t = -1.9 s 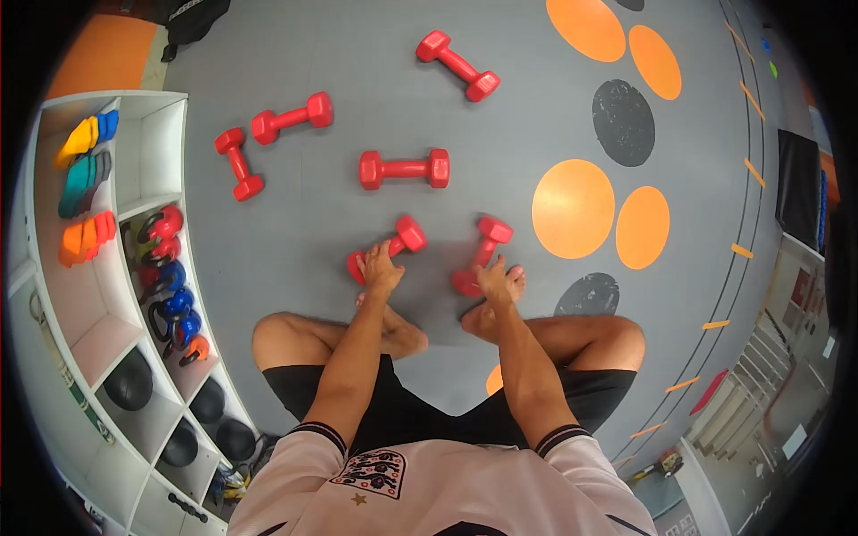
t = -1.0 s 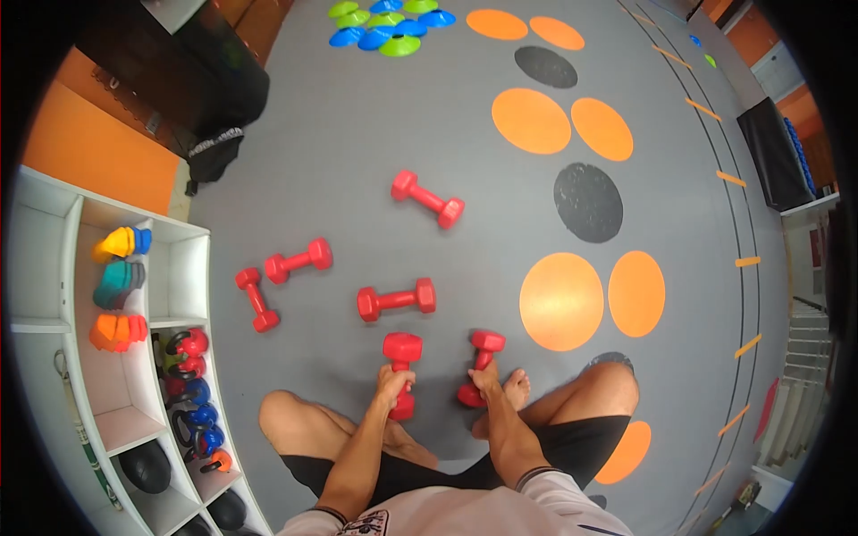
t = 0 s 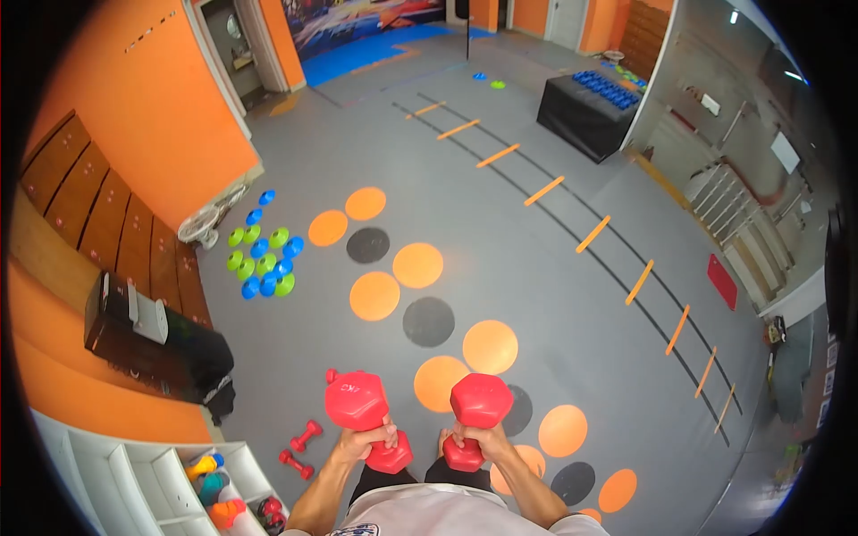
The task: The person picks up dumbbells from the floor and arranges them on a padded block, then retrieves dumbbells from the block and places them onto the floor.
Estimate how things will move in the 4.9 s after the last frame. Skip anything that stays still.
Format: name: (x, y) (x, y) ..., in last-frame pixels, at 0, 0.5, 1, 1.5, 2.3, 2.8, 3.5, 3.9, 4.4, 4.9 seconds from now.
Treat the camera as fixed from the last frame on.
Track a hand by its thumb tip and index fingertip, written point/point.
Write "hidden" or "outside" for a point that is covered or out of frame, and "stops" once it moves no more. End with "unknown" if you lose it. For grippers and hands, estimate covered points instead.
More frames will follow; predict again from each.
red dumbbell: (370, 422) (392, 253) (463, 128) (510, 80) (533, 46) (539, 38) (557, 43) (563, 63) (566, 77) (566, 82)
red dumbbell: (473, 422) (506, 282) (542, 170) (562, 96) (564, 64) (568, 53) (572, 51) (572, 69) (574, 81) (573, 87)
left hand: (391, 430)/(384, 425) (413, 246)/(405, 240) (481, 115)/(476, 112) (524, 68)/(520, 68) (541, 39)/(539, 38) (546, 31)/(544, 31) (561, 36)/(560, 36) (568, 57)/(567, 57) (571, 71)/(571, 72) (573, 76)/(570, 78)
right hand: (458, 432)/(461, 423) (468, 267)/(482, 237) (517, 138)/(523, 131) (547, 69)/(550, 68) (554, 46)/(556, 46) (558, 38)/(560, 38) (567, 38)/(569, 39) (571, 58)/(572, 58) (574, 72)/(575, 74) (575, 76)/(578, 82)

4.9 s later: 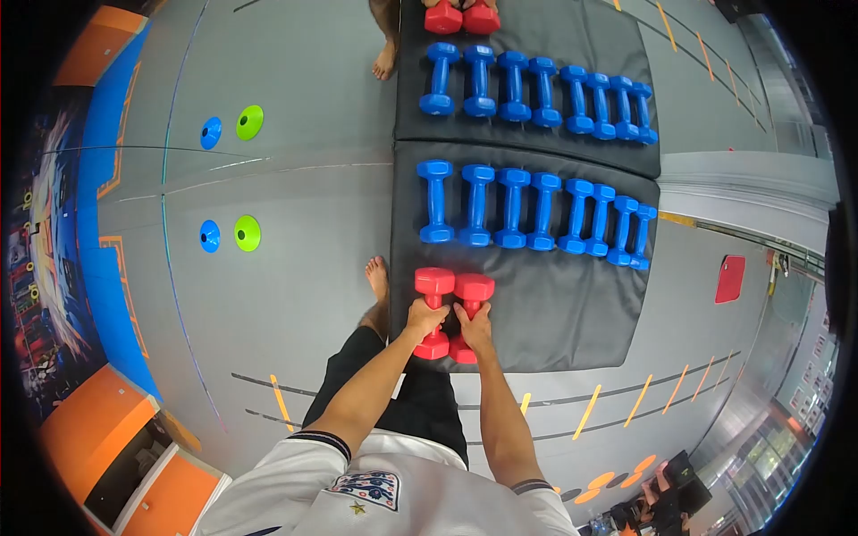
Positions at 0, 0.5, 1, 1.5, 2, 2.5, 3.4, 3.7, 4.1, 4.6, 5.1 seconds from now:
left hand: (449, 308)/(441, 309) (437, 340)/(432, 311) (464, 436)/(479, 392) outside outside outside outside outside outside outside outside
right hand: (456, 305)/(477, 302) (453, 364)/(482, 340) (434, 471)/(481, 466) outside outside outside outside outside outside outside outside

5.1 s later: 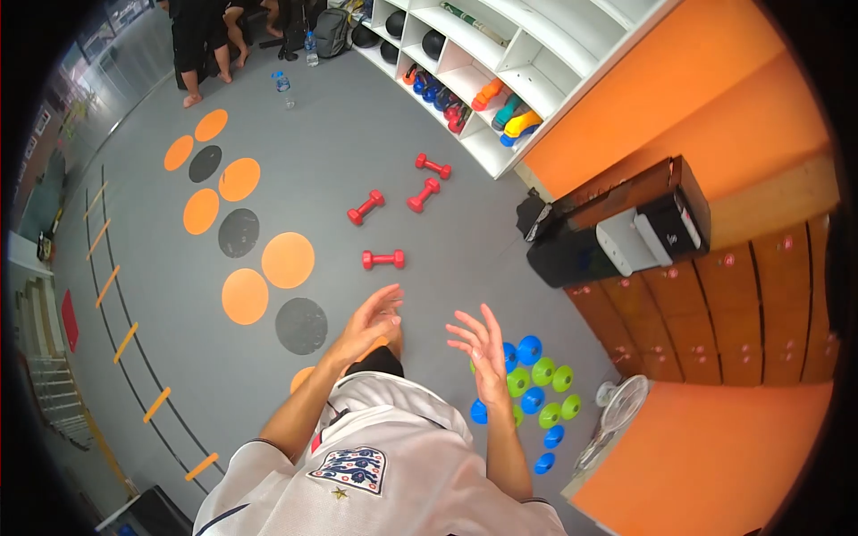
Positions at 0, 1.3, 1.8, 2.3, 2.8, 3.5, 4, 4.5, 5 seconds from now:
red dumbbell: (383, 259) (383, 259) (383, 259) (383, 259) (383, 259) (383, 259) (383, 259) (376, 235) (386, 191)
red dumbbell: (365, 206) (365, 206) (365, 206) (365, 206) (365, 206) (365, 207) (375, 213) (387, 188) (387, 137)
left hand: (398, 320)/(398, 286) (418, 171)/(402, 176) (416, 201)/(406, 215) (397, 223)/(391, 235) (382, 249)/(380, 263) (382, 254)/(381, 261) (382, 253)/(379, 259) (372, 228)/(373, 231) (396, 175)/(393, 180)
right hand: (476, 347)/(485, 305) (483, 131)/(471, 117) (433, 140)/(414, 130) (408, 172)/(400, 169) (381, 204)/(371, 204) (366, 213)/(361, 209) (374, 219)/(373, 218) (390, 195)/(387, 193) (401, 148)/(394, 146)

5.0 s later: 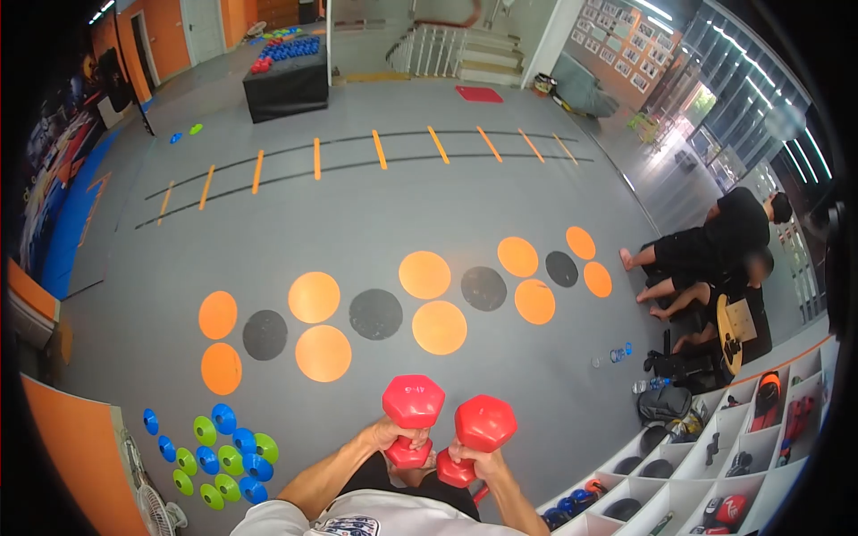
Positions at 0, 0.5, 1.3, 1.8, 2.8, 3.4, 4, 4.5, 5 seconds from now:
red dumbbell: (410, 419) (320, 358) (245, 155) (219, 96) (236, 47) (257, 35) (272, 27) (277, 28) (278, 49)
red dumbbell: (473, 440) (408, 369) (295, 119) (256, 78) (259, 37) (275, 26) (286, 17) (291, 27) (289, 49)
left hand: (424, 435)/(421, 431) (322, 373)/(337, 364) (234, 144)/(242, 137) (210, 88)/(217, 85) (239, 38)/(242, 37) (259, 27)/(262, 26) (271, 20)/(274, 20) (277, 22)/(278, 22) (280, 41)/(280, 42)
right hand: (454, 450)/(460, 444) (359, 394)/(372, 355) (271, 117)/(268, 107) (239, 72)/(240, 68) (247, 32)/(248, 31) (264, 21)/(266, 20) (274, 14)/(275, 13) (280, 22)/(281, 21) (283, 41)/(285, 41)

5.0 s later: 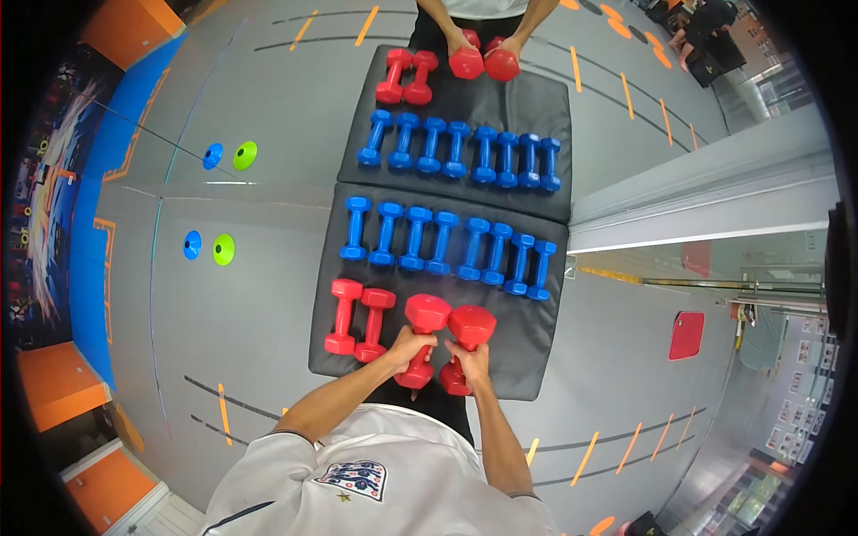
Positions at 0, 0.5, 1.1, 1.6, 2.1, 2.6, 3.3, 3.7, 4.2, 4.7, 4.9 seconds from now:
red dumbbell: (421, 340) (413, 327) (414, 325) (415, 321) (416, 322) (416, 322) (416, 322) hidden hidden hidden hidden
red dumbbell: (464, 350) (463, 357) (450, 331) (451, 327) (450, 328) (450, 328) (450, 328) hidden hidden hidden hidden
left hand: (437, 342)/(435, 340) (426, 323)/(421, 317) (411, 332)/(404, 314) (417, 339)/(412, 312) (399, 401)/(399, 366) (416, 441)/(425, 419) outside outside outside outside outside
right hand: (447, 345)/(455, 340) (449, 348)/(457, 343) (441, 341)/(457, 312) (436, 364)/(450, 326) (456, 423)/(476, 393) (453, 486)/(481, 468) outside outside outside outside outside

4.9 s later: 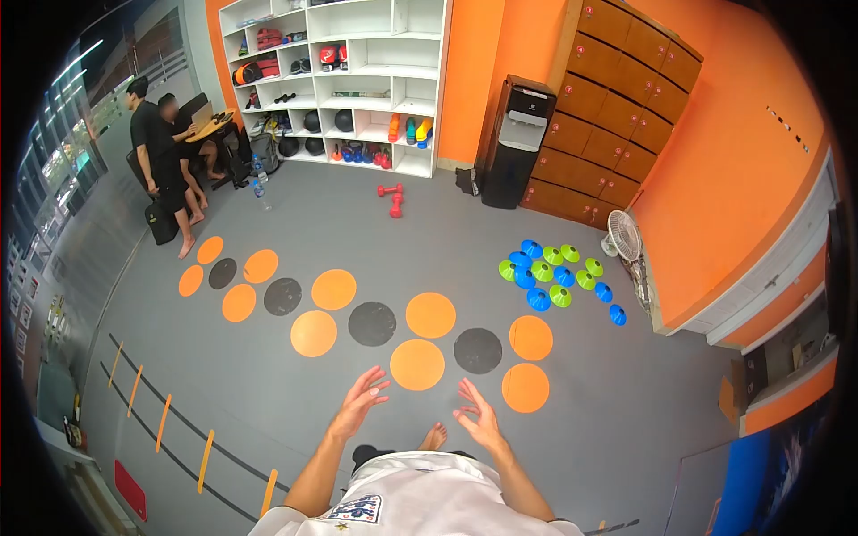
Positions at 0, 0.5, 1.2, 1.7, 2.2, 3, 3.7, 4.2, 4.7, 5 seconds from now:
red dumbbell: (390, 190) (390, 190) (390, 190) (390, 190) (390, 190) (390, 190) (390, 190) (390, 191) (391, 180) (395, 169)
left hand: (378, 392)/(379, 369) (421, 258)/(420, 251) (461, 153)/(461, 155) (445, 128)/(441, 133) (423, 106)/(419, 111) (412, 123)/(401, 129) (395, 168)/(385, 171) (398, 202)/(393, 202) stops
right hand: (455, 415)/(467, 380) (473, 274)/(479, 251) (494, 179)/(498, 169) (471, 133)/(467, 126) (442, 110)/(436, 106) (411, 122)/(401, 123) (396, 164)/(392, 165) (391, 192)/(386, 189) (389, 183)/(389, 182) (392, 171)/(392, 170)

